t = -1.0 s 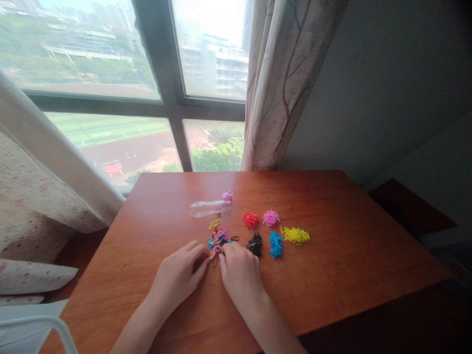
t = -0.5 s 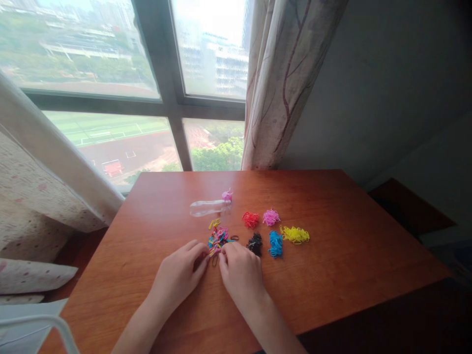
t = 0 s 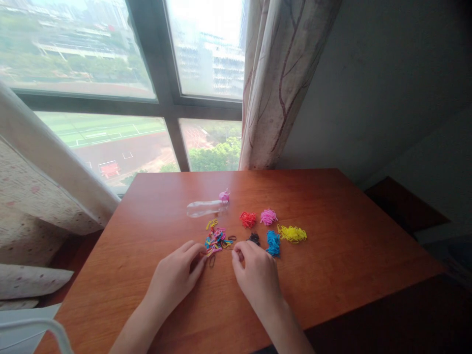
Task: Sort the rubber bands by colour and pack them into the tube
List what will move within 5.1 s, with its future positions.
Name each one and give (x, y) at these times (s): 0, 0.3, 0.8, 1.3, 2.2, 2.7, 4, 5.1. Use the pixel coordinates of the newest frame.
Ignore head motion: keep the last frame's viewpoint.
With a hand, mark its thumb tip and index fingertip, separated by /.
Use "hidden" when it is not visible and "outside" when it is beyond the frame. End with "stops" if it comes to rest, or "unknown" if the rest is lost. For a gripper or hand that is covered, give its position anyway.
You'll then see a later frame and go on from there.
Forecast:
black rubber band: (212, 262) (212, 262) (212, 262) (212, 262) (211, 260) hidden (212, 263) (221, 260)
black rubber band: (234, 250) (257, 247) (254, 246) (252, 247) hidden hidden hidden hidden
red rubber band: hidden hidden hidden hidden hidden (219, 249) (248, 227) hidden
left hand: (205, 257)/(206, 259) (204, 257)/(205, 258) (204, 257)/(206, 257) (204, 257)/(207, 257) (207, 266)/(208, 267) (207, 265)/(207, 268) (205, 265)/(207, 268) (213, 262)/(215, 266)
right hand: (238, 253)/(235, 257) (264, 248)/(260, 252) (260, 247)/(257, 251) (258, 249)/(254, 252) (235, 272)/(232, 278) (224, 255)/(221, 254) (252, 231)/(250, 234) (270, 241)/(265, 243)

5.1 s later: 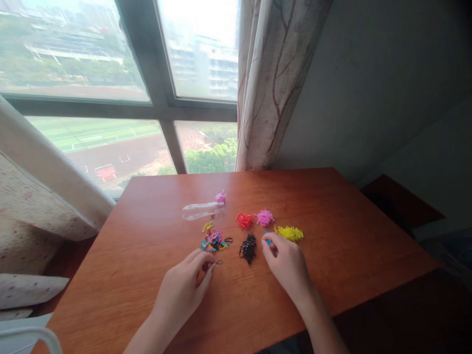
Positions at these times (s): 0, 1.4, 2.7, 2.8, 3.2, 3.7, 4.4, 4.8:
left hand: (210, 265)/(212, 269) (203, 244)/(203, 242) (203, 258)/(206, 259) (203, 259)/(207, 259) (204, 258)/(207, 259) (204, 259)/(206, 259) (203, 254)/(205, 253) (206, 254)/(208, 255)
right hand: (267, 242)/(262, 244) (251, 273)/(244, 279) (232, 270)/(228, 278) (233, 270)/(229, 276) (231, 271)/(229, 277) (221, 254)/(214, 248) (219, 252)/(217, 253) (221, 249)/(217, 253)

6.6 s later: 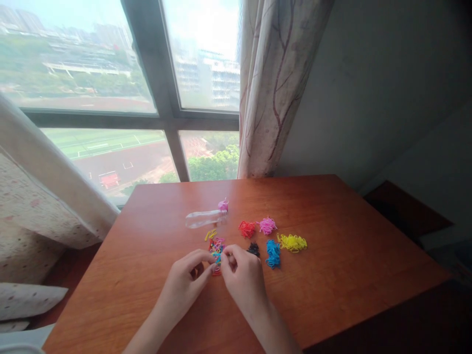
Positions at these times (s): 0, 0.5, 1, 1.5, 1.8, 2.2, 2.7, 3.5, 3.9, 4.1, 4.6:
blue rubber band: (218, 257) (221, 257) (223, 254) (259, 254) (306, 246) (302, 242) (278, 246) (269, 248) hidden hidden hidden
yellow rubber band: hidden (222, 262) (225, 258) (276, 250) (304, 245) (301, 243) hidden hidden hidden hidden hidden
blue rubber band: hidden (216, 265) (216, 266) (213, 261) (214, 258) (214, 258) (214, 260) (215, 260) (221, 265) (227, 275) (269, 259)
left hand: (215, 267)/(217, 270) (215, 269)/(217, 274) (210, 267)/(216, 268) (210, 264)/(212, 264) (212, 265)/(213, 266) (211, 265)/(212, 266) (212, 265)/(212, 266) (211, 265)/(213, 267) (213, 271)/(220, 271) (219, 276)/(226, 278) (215, 272)/(223, 271)
right hand: (225, 256)/(222, 260) (230, 255)/(226, 259) (232, 256)/(227, 259) (267, 255)/(264, 259) (311, 248)/(310, 249) (308, 244)/(307, 246) (283, 250)/(279, 254) (271, 254)/(266, 258) (235, 275)/(230, 266) (233, 278)/(228, 278) (275, 265)/(269, 265)

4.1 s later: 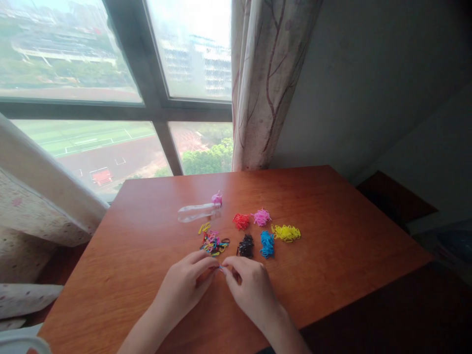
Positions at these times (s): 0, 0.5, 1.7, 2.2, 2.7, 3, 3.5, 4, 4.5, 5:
blue rubber band: (221, 267) (262, 250) (265, 243) hidden hidden hidden hidden hidden hidden hidden
red rubber band: (210, 265) (210, 265) (210, 265) (210, 265) (209, 263) (227, 243) (246, 217) hidden hidden hidden
left hand: (213, 269)/(220, 270) (209, 265)/(217, 264) (200, 259)/(203, 258) (198, 264)/(203, 264) (197, 266)/(203, 265) (197, 265)/(202, 264) (197, 266)/(202, 265) (197, 266)/(200, 266) (198, 262)/(197, 263) (199, 262)/(200, 260)
right hand: (227, 270)/(222, 270) (268, 256)/(263, 256) (272, 246)/(266, 247) (227, 273)/(222, 277) (215, 267)/(213, 269) (233, 245)/(230, 249) (252, 216)/(250, 218) (243, 245)/(239, 250) (229, 275)/(226, 278) (222, 268)/(219, 272)

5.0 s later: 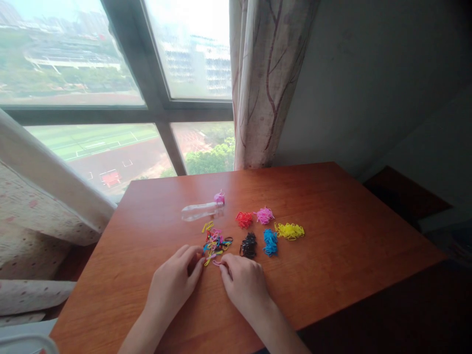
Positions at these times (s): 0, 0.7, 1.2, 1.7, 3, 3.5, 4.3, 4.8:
blue rubber band: hidden (212, 255) (215, 259) (269, 240) (275, 239) hidden hidden hidden
red rubber band: hidden hidden hidden (211, 256) (230, 234) (246, 214) hidden hidden
left hand: (203, 260)/(204, 258) (204, 261)/(207, 260) (203, 266)/(213, 262) (203, 264)/(212, 261) (227, 237)/(231, 238) (244, 216)/(246, 216) (203, 251)/(207, 247) (206, 256)/(210, 256)
right hand: (225, 266)/(222, 270) (224, 265)/(218, 259) (221, 263)/(215, 261) (272, 242)/(268, 242) (280, 244)/(276, 241) (281, 245)/(276, 242) (237, 272)/(229, 274) (226, 268)/(220, 268)

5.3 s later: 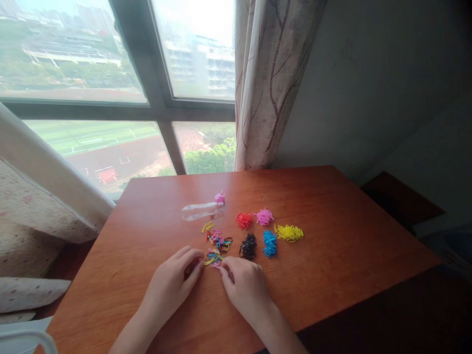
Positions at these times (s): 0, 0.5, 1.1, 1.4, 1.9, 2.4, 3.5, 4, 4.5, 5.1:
pink rubber band: (218, 265) (275, 244) (268, 213) (266, 216) hidden hidden hidden hidden hidden hidden
yellow rubber band: hidden hidden hidden hidden (210, 262) (209, 258) (290, 226) hidden hidden hidden
left hand: (202, 262)/(205, 263) (203, 263)/(205, 265) (204, 264)/(207, 264) (203, 263)/(208, 265) (203, 265)/(206, 269) (203, 261)/(206, 265) (294, 225)/(293, 218) (249, 226)/(251, 228) (205, 238)/(210, 231) (198, 246)/(204, 245)
right hand: (227, 269)/(223, 274) (278, 247)/(275, 251) (272, 214)/(270, 216) (271, 217)/(269, 218) (238, 269)/(233, 274) (236, 273)/(233, 278) (242, 277)/(234, 280) (237, 271)/(233, 278) (231, 267)/(231, 243) (231, 255)/(230, 248)

